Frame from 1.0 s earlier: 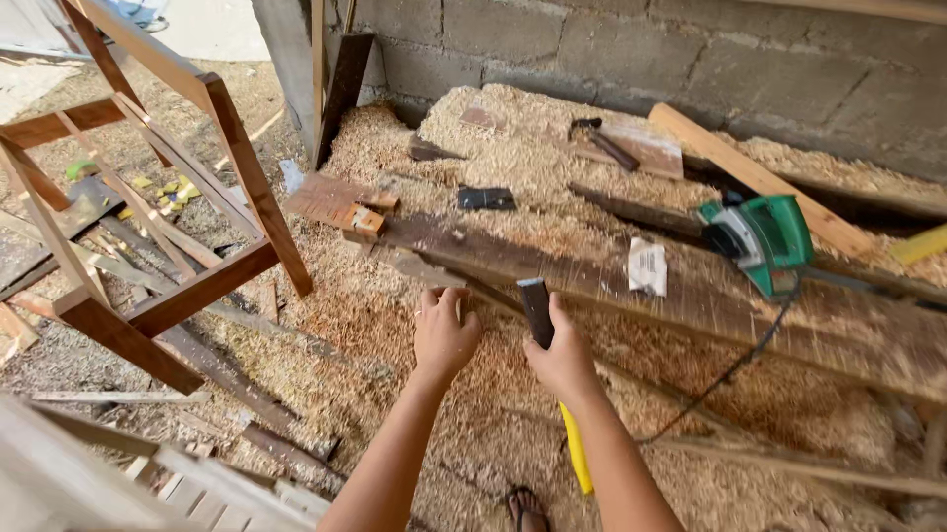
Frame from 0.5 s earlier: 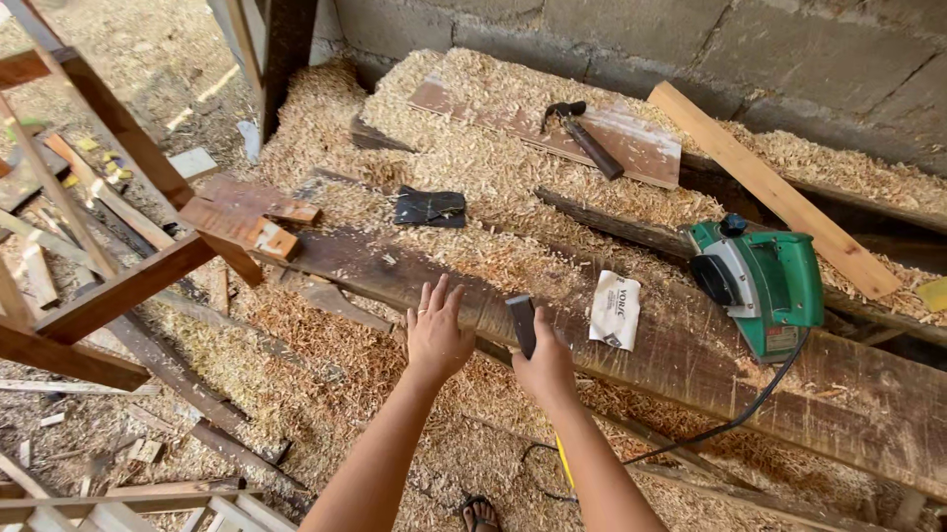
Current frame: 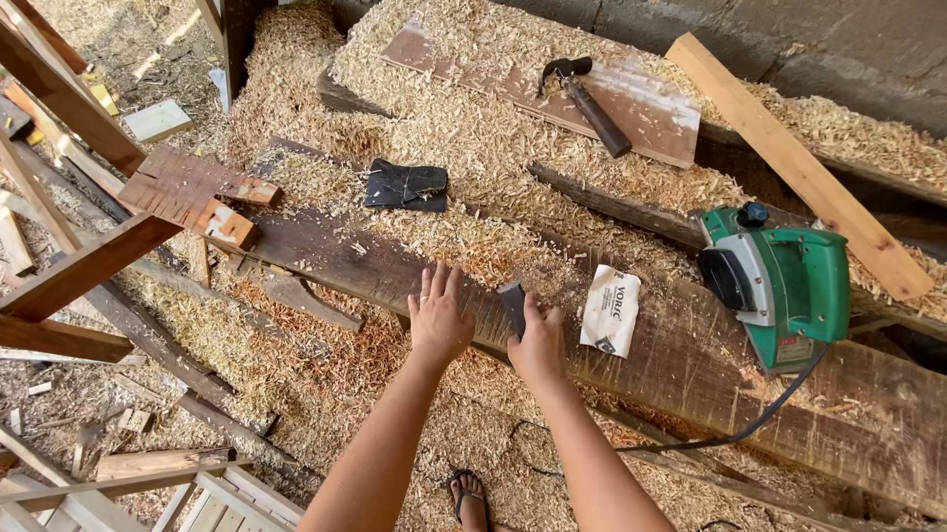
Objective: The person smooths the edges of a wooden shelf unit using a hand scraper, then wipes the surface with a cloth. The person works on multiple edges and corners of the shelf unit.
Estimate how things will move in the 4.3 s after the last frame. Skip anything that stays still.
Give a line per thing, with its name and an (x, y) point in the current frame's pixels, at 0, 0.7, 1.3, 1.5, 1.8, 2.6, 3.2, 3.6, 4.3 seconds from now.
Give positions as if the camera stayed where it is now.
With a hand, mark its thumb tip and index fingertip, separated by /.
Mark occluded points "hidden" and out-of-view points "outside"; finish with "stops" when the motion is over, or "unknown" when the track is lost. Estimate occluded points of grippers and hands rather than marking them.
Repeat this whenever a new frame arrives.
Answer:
white printed sandpaper sheet: (610, 310) (613, 295) (602, 286) (470, 273) (394, 312) outside hidden hidden hidden
left hand: (465, 310)/(456, 256) (522, 315)/(514, 258) (535, 307)/(519, 256) (495, 268)/(488, 278) (374, 279)/(362, 264) outside unknown
right hand: (512, 339)/(530, 290) (568, 319)/(613, 279) (589, 320)/(586, 279) (482, 329)/(482, 306) (434, 346)/(425, 330) outside unknown

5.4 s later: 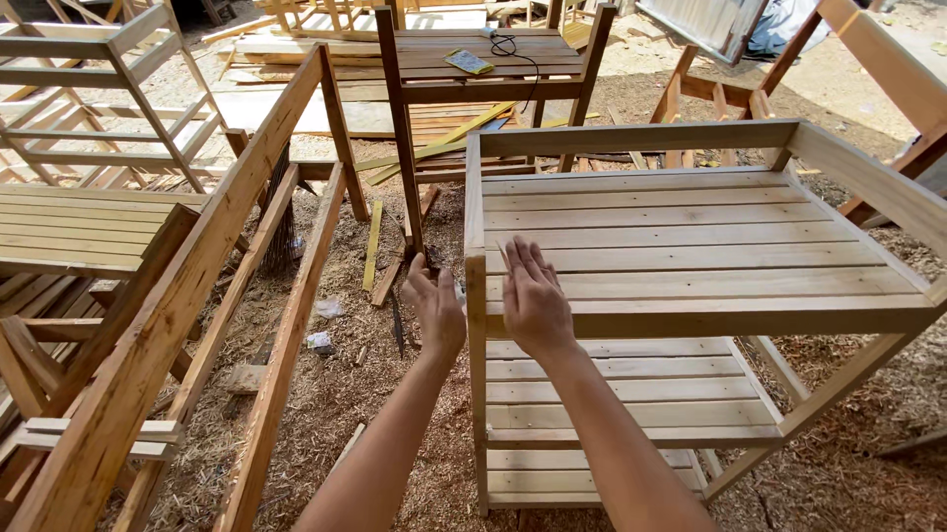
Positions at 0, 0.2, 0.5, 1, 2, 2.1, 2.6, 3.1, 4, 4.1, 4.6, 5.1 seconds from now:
white printed sandpaper sheet: (507, 257) (459, 254) (462, 253) (519, 236) (474, 256) (471, 253) (470, 245) (588, 281) (595, 269) (589, 280) (844, 260) (651, 263)
left hand: (438, 246)/(419, 234) (451, 241)/(491, 238) (474, 245)/(503, 232) (472, 234)/(511, 256) (464, 209)/(504, 210) (463, 216)/(502, 208) (468, 207)/(504, 216) (481, 245)/(475, 213) (540, 249)/(547, 222) (565, 256)/(569, 232) (671, 262)/(665, 248) (629, 229)/(622, 215)
right hand: (501, 267)/(503, 229) (437, 267)/(433, 219) (441, 262)/(438, 227) (527, 272)/(517, 234) (476, 235)/(484, 207) (474, 232)/(483, 202) (467, 230)/(487, 200) (567, 295)/(610, 245) (555, 270)/(551, 248) (544, 300)/(524, 265) (833, 241)/(835, 239) (627, 278)/(611, 261)

